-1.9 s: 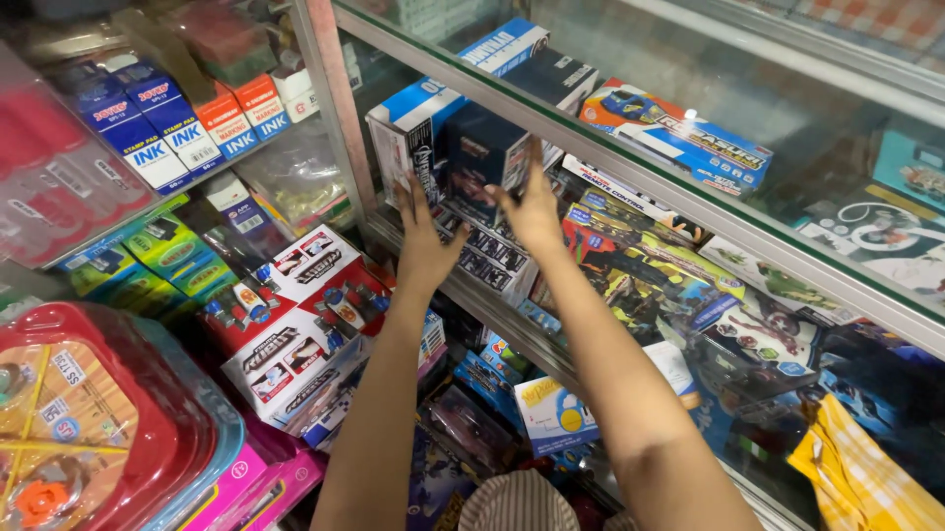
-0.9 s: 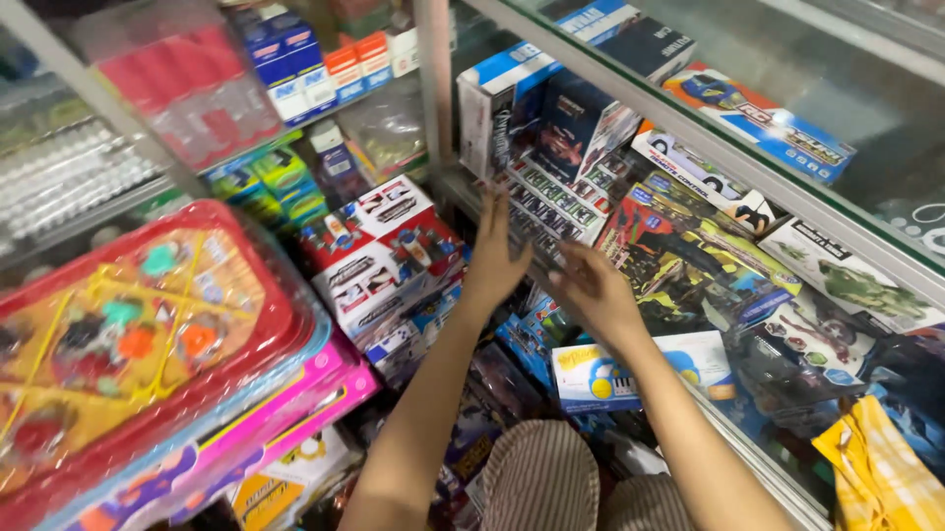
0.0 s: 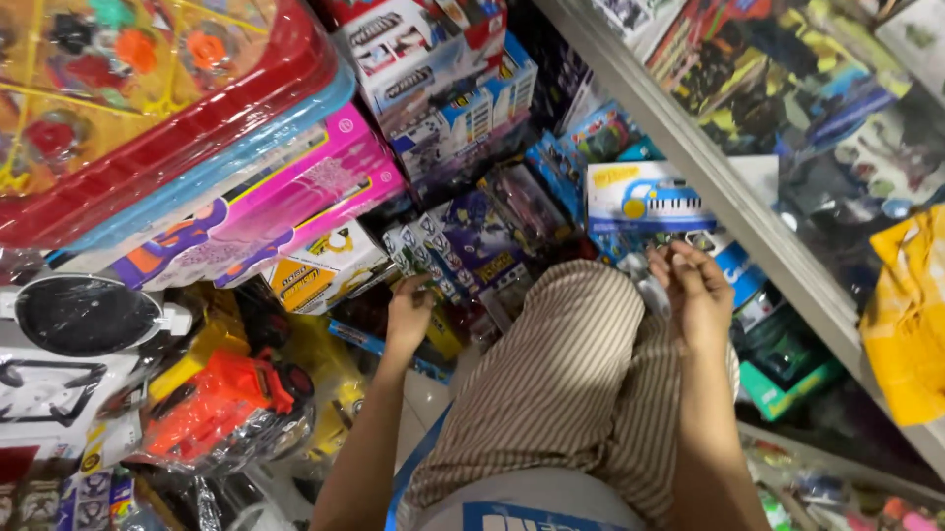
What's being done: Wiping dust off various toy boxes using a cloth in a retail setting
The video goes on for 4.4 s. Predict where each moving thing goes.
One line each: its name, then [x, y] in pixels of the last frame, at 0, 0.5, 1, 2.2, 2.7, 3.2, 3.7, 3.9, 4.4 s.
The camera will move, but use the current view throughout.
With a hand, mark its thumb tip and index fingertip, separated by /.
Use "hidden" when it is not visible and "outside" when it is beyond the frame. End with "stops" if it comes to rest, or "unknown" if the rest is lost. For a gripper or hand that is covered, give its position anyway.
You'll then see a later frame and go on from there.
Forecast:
purple Heroism toy box: [458, 248] [458, 248] [485, 236] [441, 238] [544, 252] [664, 247] [755, 272] [700, 289] [628, 248]
left hand: [432, 296]/[431, 280] [485, 292]/[477, 278] [486, 267]/[460, 266] [405, 268]/[377, 251] [445, 304]/[449, 267] [580, 343]/[569, 301] [550, 291]/[576, 261] [599, 315]/[594, 264] [581, 258]/[537, 231]
right hand: [681, 261]/[679, 247] [678, 252]/[678, 249] [659, 233]/[660, 240] [766, 327]/[758, 311] [869, 391]/[908, 396] [673, 387]/[771, 330] [785, 374]/[851, 319] [761, 374]/[806, 311] [853, 267]/[877, 236]

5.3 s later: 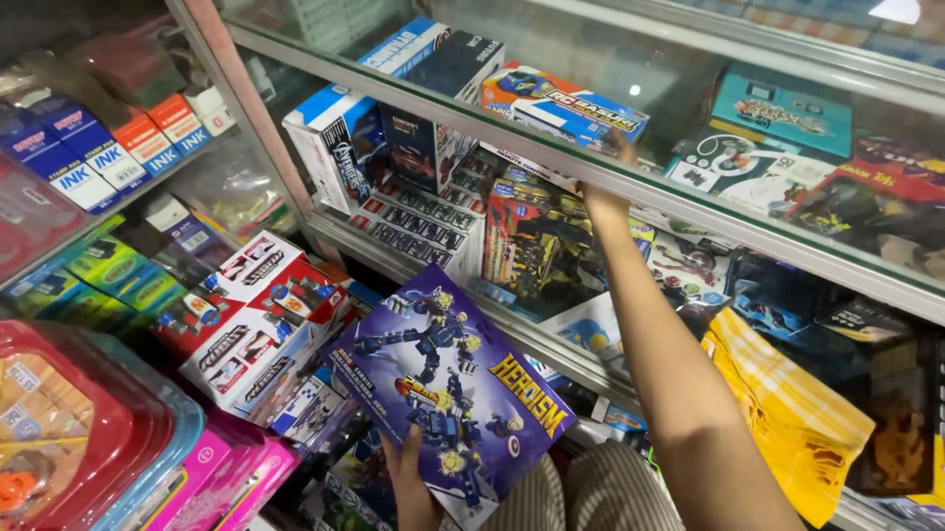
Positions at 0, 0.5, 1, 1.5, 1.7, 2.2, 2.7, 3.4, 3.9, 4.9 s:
purple Heroism toy box: [450, 386] [447, 388] [434, 393] [445, 390] [460, 391] [499, 398] [563, 396] [627, 421] [630, 498] [647, 440]
yellow checked cloth: [790, 413] [790, 413] [790, 413] [790, 413] [790, 413] [796, 428] [830, 421] [690, 487] [757, 431] [842, 513]
orange and blue RC bus box: [561, 125] [556, 130] [542, 135] [586, 234] [670, 278] [767, 311] stops
left hand: [413, 432]/[396, 409] [406, 440]/[393, 418] [399, 442]/[384, 419] [415, 444]/[406, 415] [434, 454]/[420, 424] [478, 469]/[463, 433] [549, 456]/[486, 427] outside/[587, 464] outside/[588, 459] [579, 448]/[560, 401]
right hand: [586, 158]/[616, 129] [566, 170]/[646, 134] [550, 189]/[607, 141] [612, 266]/[664, 199] [693, 293]/[718, 241] [757, 355]/[785, 326] [780, 435]/[810, 400] [638, 510]/[622, 456] [655, 436]/[664, 373] [793, 513]/[772, 483]

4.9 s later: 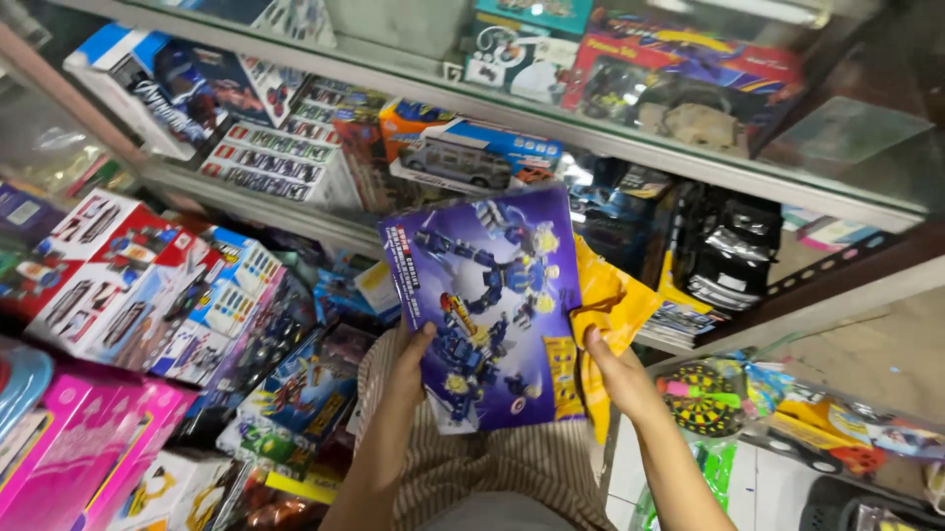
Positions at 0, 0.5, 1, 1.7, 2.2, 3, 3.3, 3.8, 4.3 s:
purple Heroism toy box: [487, 310] [435, 269] [410, 270] [438, 211] [462, 237] [454, 224] [438, 209] [442, 213] [474, 227]
yellow checked cloth: [608, 317] [575, 323] [520, 362] [536, 319] [592, 262] [540, 263] [443, 359] [458, 294] [576, 238]
left hand: [432, 328]/[419, 298] [383, 304]/[386, 288] [371, 316]/[382, 302] [393, 306]/[398, 283] [380, 278]/[366, 276] [408, 307]/[410, 302] [399, 279]/[408, 279] [386, 292]/[422, 289] [400, 300]/[421, 300]
right hand: [587, 331]/[587, 321] [541, 353]/[547, 331] [495, 372]/[504, 355] [526, 312]/[554, 293] [591, 266]/[606, 259] [517, 311]/[536, 280] [445, 407]/[431, 372] [469, 346]/[464, 333] [574, 267]/[577, 252]

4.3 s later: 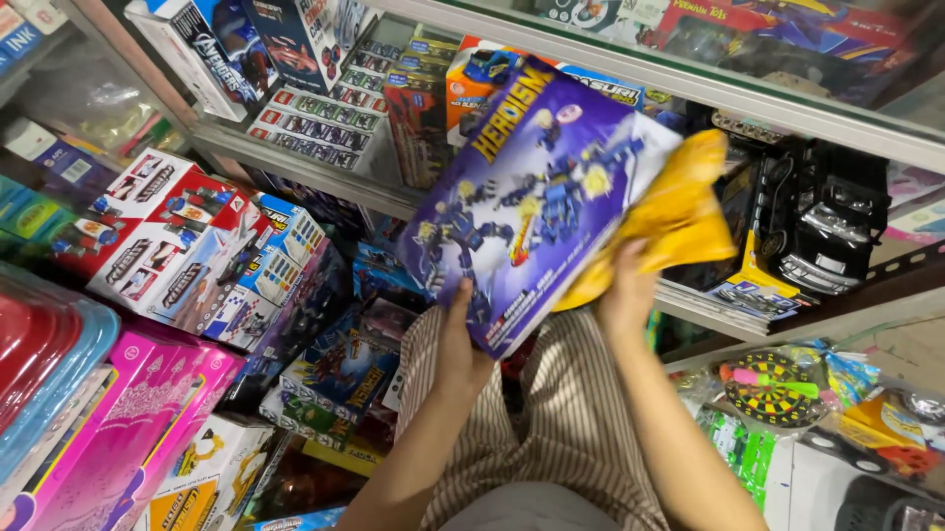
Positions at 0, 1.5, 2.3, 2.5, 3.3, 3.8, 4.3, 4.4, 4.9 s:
purple Heroism toy box: [534, 199] [539, 299] [409, 265] [446, 306] [422, 273] [427, 219] [428, 223] [418, 212] [435, 185]
yellow checked cloth: [667, 214] [661, 226] [435, 349] [430, 262] [410, 211] [423, 261] [445, 153] [439, 139] [422, 270]
left hand: [456, 272]/[473, 272] [455, 277]/[421, 253] [378, 328]/[399, 316] [392, 333]/[406, 318] [395, 257]/[385, 227] [492, 369]/[424, 264] [460, 341]/[400, 241] [441, 327]/[385, 239] [434, 329]/[393, 269]
right hand: [636, 245]/[637, 230] [654, 298]/[647, 222] [436, 435]/[392, 386] [423, 328]/[398, 276] [414, 271]/[409, 234] [451, 313]/[430, 274] [455, 172]/[454, 175] [443, 145]/[447, 155] [433, 327]/[419, 297]

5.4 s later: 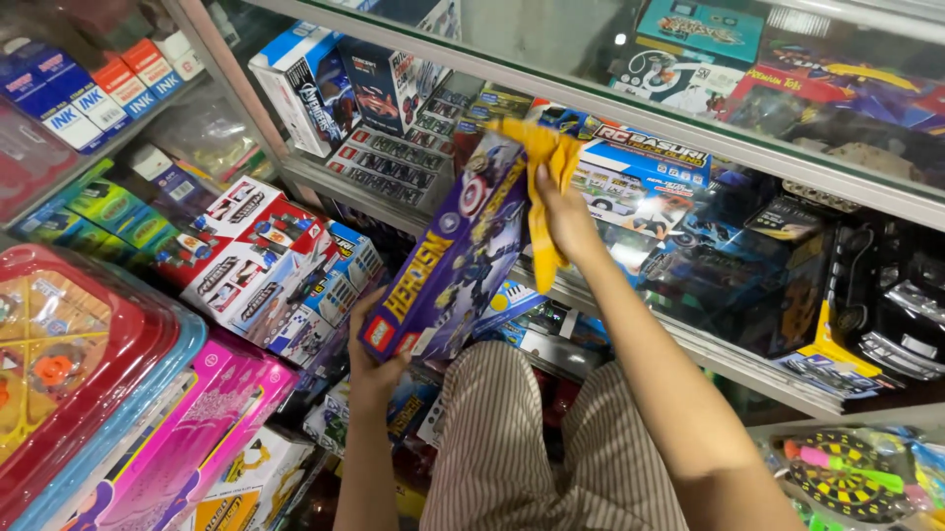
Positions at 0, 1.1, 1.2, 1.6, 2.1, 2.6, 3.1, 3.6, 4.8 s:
purple Heroism toy box: [450, 251] [468, 240] [467, 257] [471, 272] [457, 244] [461, 238] [480, 228] [394, 249] [438, 295]
yellow checked cloth: [546, 184] [463, 333] [464, 351] [599, 213] [512, 343] [550, 265] [562, 296] [532, 331] [569, 322]
left hand: [417, 353]/[387, 293] [382, 317]/[398, 286] [355, 321]/[377, 295] [342, 328]/[385, 309] [360, 319]/[396, 300] [379, 328]/[414, 307] [395, 311]/[432, 294] [468, 377]/[392, 293] [397, 340]/[370, 308]
right hand: [533, 167]/[526, 173] [429, 394]/[396, 362] [441, 413]/[425, 395] [559, 240]/[574, 207] [510, 374]/[502, 335] [531, 307]/[526, 297] [508, 323]/[534, 294] [510, 376]/[512, 323] [560, 313]/[553, 326]

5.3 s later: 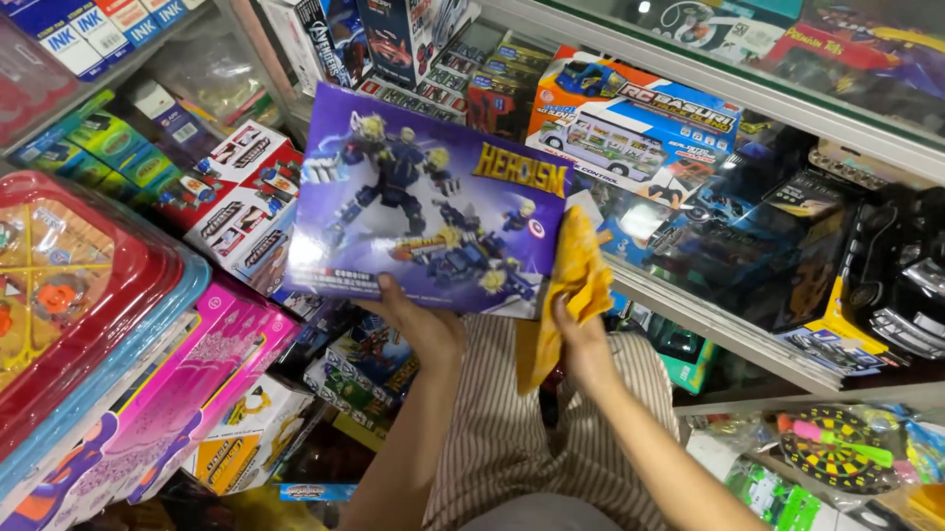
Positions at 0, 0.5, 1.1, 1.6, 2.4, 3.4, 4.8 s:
purple Heroism toy box: [428, 204] [447, 221] [469, 277] [430, 226] [407, 164] [467, 56] [519, 7]
yellow checked cloth: [569, 288] [620, 214] [580, 211] [669, 222] [622, 252] stops
left hand: [382, 256]/[343, 275] [434, 281]/[387, 246] [451, 319]/[409, 272] [361, 256]/[347, 259] [373, 234]/[342, 223] [446, 159]/[410, 131] [476, 156]/[451, 141]
right hand: [544, 294]/[549, 277] [594, 262]/[607, 232] [555, 228]/[538, 197] [638, 243]/[635, 207] [489, 170]/[519, 91] [549, 44]/outside [559, 14]/outside

